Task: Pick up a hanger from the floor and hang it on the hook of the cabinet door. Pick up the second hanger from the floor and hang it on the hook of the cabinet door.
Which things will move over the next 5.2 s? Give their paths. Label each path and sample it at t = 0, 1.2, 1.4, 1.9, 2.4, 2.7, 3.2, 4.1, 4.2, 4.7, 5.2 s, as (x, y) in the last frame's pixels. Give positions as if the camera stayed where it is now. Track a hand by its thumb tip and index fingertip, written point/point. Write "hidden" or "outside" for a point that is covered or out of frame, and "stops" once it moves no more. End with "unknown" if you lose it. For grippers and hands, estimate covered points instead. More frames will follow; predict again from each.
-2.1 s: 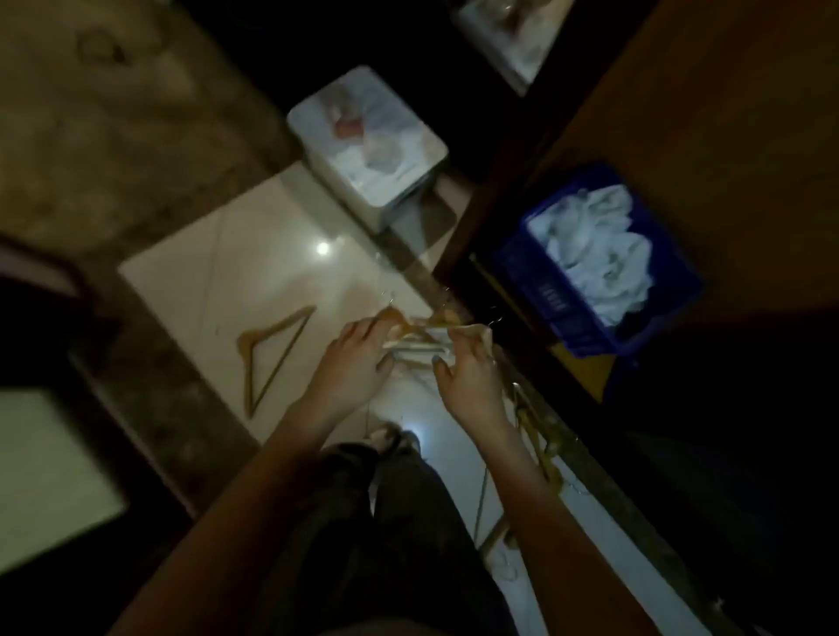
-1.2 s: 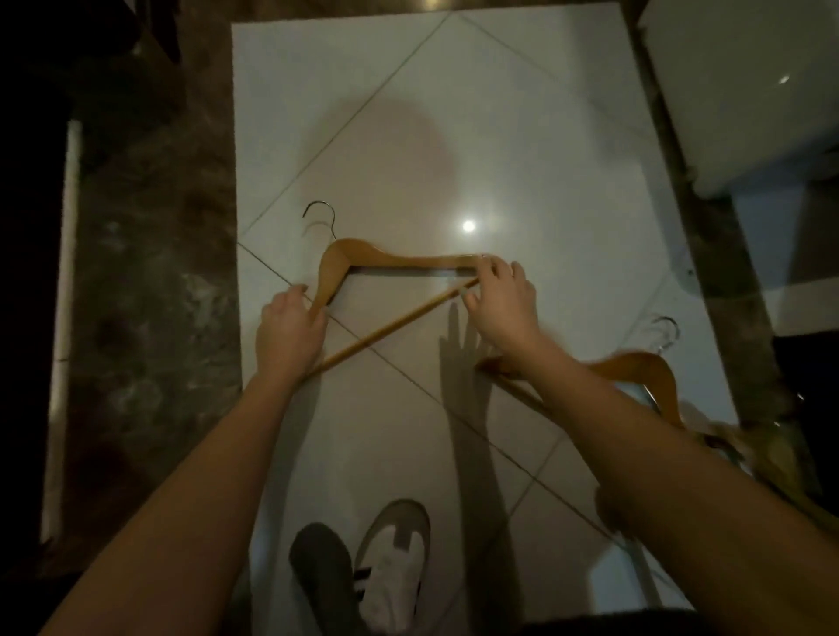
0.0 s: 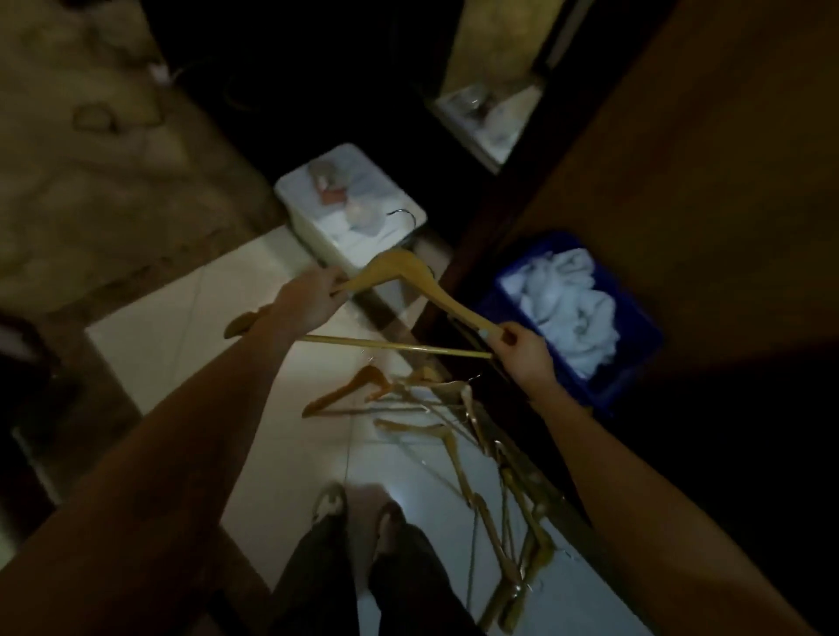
light wooden hanger: (397, 265) hidden hidden outside outside outside stops
light wooden hanger: (461, 391) (461, 391) (461, 391) (461, 391) (461, 391) (461, 391) (461, 391) (461, 391) (461, 391) (441, 396) (435, 392)
left hand: (350, 292)/(346, 285) outside outside outside outside outside (649, 259)/(656, 233) (398, 386)/(394, 373) (407, 380)/(404, 365) (403, 416)/(395, 408) (384, 404)/(378, 393)
right hand: (481, 331)/(492, 341) outside outside outside outside outside (709, 285)/(733, 283) (439, 389)/(456, 379) (446, 386)/(467, 378) (441, 401)/(451, 400) (435, 401)/(444, 393)

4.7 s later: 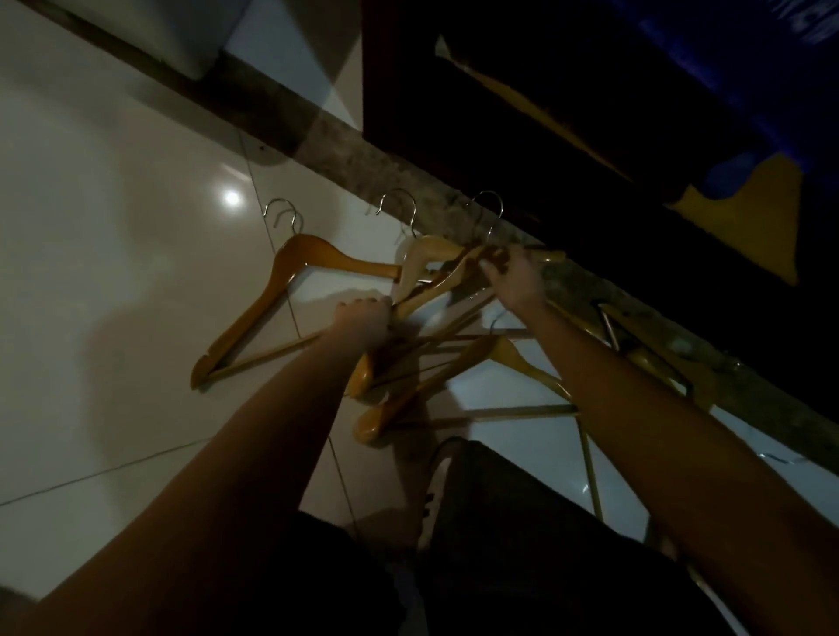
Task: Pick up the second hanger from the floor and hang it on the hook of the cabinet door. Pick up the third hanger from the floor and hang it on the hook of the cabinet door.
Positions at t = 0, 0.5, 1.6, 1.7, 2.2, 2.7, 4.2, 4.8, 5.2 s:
left hand: (409, 327)/(386, 312) (354, 324)/(330, 300) unknown

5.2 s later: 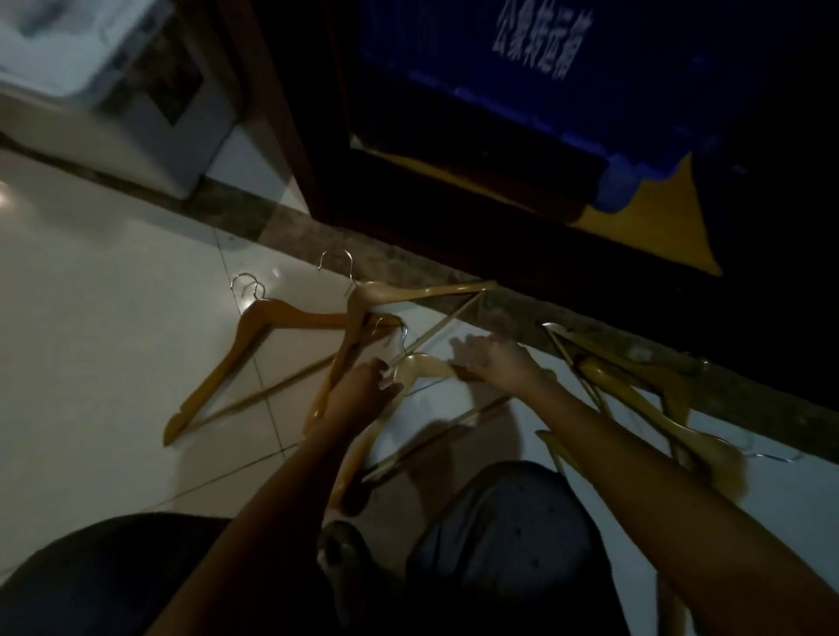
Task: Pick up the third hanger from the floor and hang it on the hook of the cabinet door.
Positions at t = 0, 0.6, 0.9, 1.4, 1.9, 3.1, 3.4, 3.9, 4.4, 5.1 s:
light wooden hanger: (413, 366) (434, 328) outside hidden hidden hidden hidden hidden hidden hidden
left hand: (401, 383)/(387, 372) (420, 356)/(410, 342) outside unknown
right hand: (458, 368)/(465, 342) (528, 371)/(510, 346) outside unknown

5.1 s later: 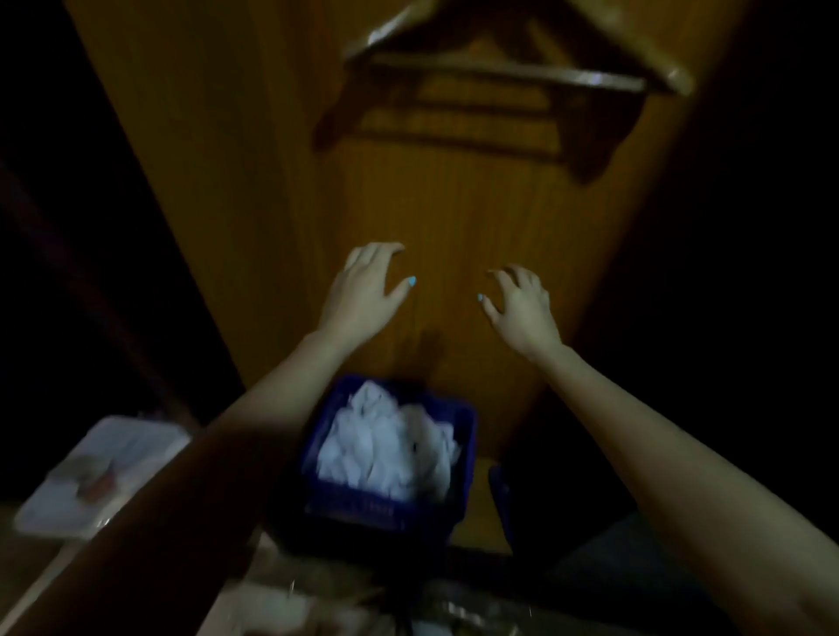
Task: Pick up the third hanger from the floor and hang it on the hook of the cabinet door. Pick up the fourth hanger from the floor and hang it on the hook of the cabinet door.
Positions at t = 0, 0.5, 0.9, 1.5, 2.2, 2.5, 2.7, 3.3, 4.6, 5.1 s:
light wooden hanger: hidden (310, 620) (310, 620) (315, 586) (410, 328) (599, 125) outside outside outside outside
left hand: (408, 272)/(401, 240) (268, 622)/(264, 606) outside (293, 628)/(290, 618) (334, 377)/(330, 373) (461, 192)/(459, 179) (519, 68)/(506, 58) outside outside outside
right hand: (484, 294)/(491, 269) (343, 586)/(346, 563) (337, 601)/(336, 587) (345, 592)/(347, 582) (459, 371)/(459, 355) (637, 207)/(648, 195) (704, 91)/(717, 78) outside (613, 30)/outside (612, 19)/(615, 13)

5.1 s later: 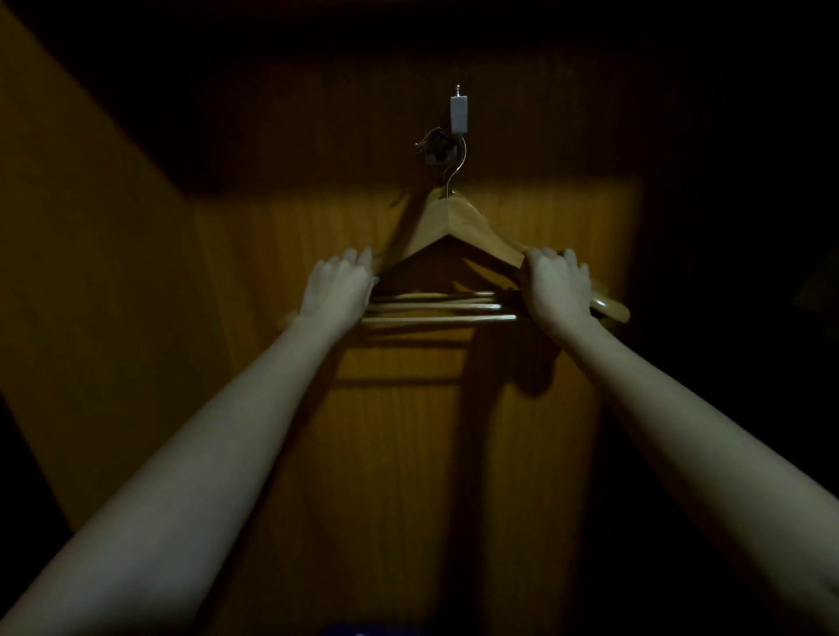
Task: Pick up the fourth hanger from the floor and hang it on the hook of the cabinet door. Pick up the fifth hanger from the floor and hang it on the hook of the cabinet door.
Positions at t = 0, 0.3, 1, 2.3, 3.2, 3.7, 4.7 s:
orange-brown wooden hanger: hidden hidden hidden outside outside outside (463, 186)
left hand: (373, 275)/(365, 246) (374, 281)/(365, 262) (386, 337)/(377, 304) outside outside outside (351, 228)/(352, 207)
right hand: (526, 271)/(527, 263) (532, 268)/(531, 261) (513, 345)/(524, 304) outside outside outside (541, 267)/(552, 247)

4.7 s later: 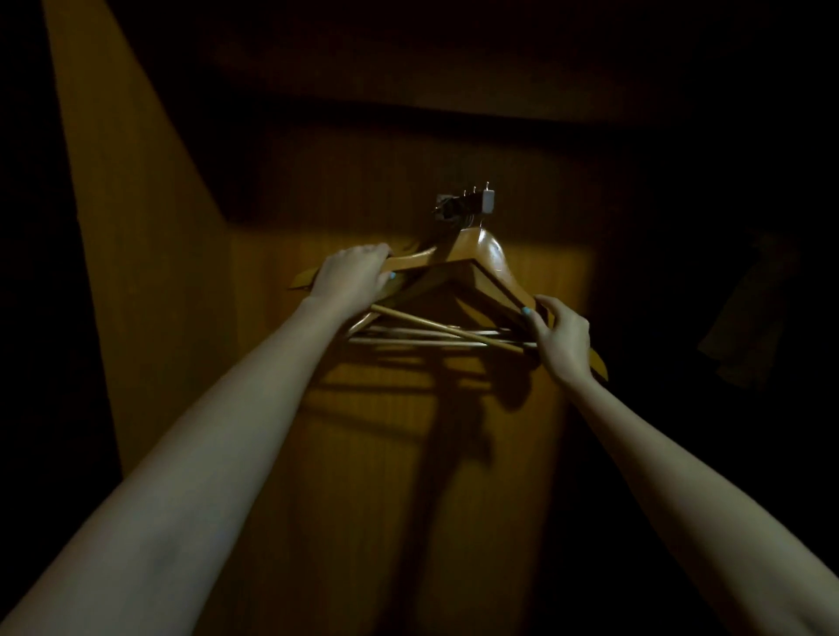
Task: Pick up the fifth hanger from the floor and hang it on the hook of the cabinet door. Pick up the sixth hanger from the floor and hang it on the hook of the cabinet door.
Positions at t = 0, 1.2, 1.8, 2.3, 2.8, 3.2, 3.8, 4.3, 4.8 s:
orange-brown wooden hanger: outside outside outside outside outside outside outside (660, 432) (495, 249)
left hand: (390, 269)/(389, 253) (396, 319)/(388, 288) outside outside outside outside outside (607, 485)/(585, 448) (455, 276)/(440, 256)
right hand: (529, 310)/(536, 296) (517, 326)/(531, 289) outside outside outside outside outside (738, 513)/(730, 441) (527, 295)/(532, 261)

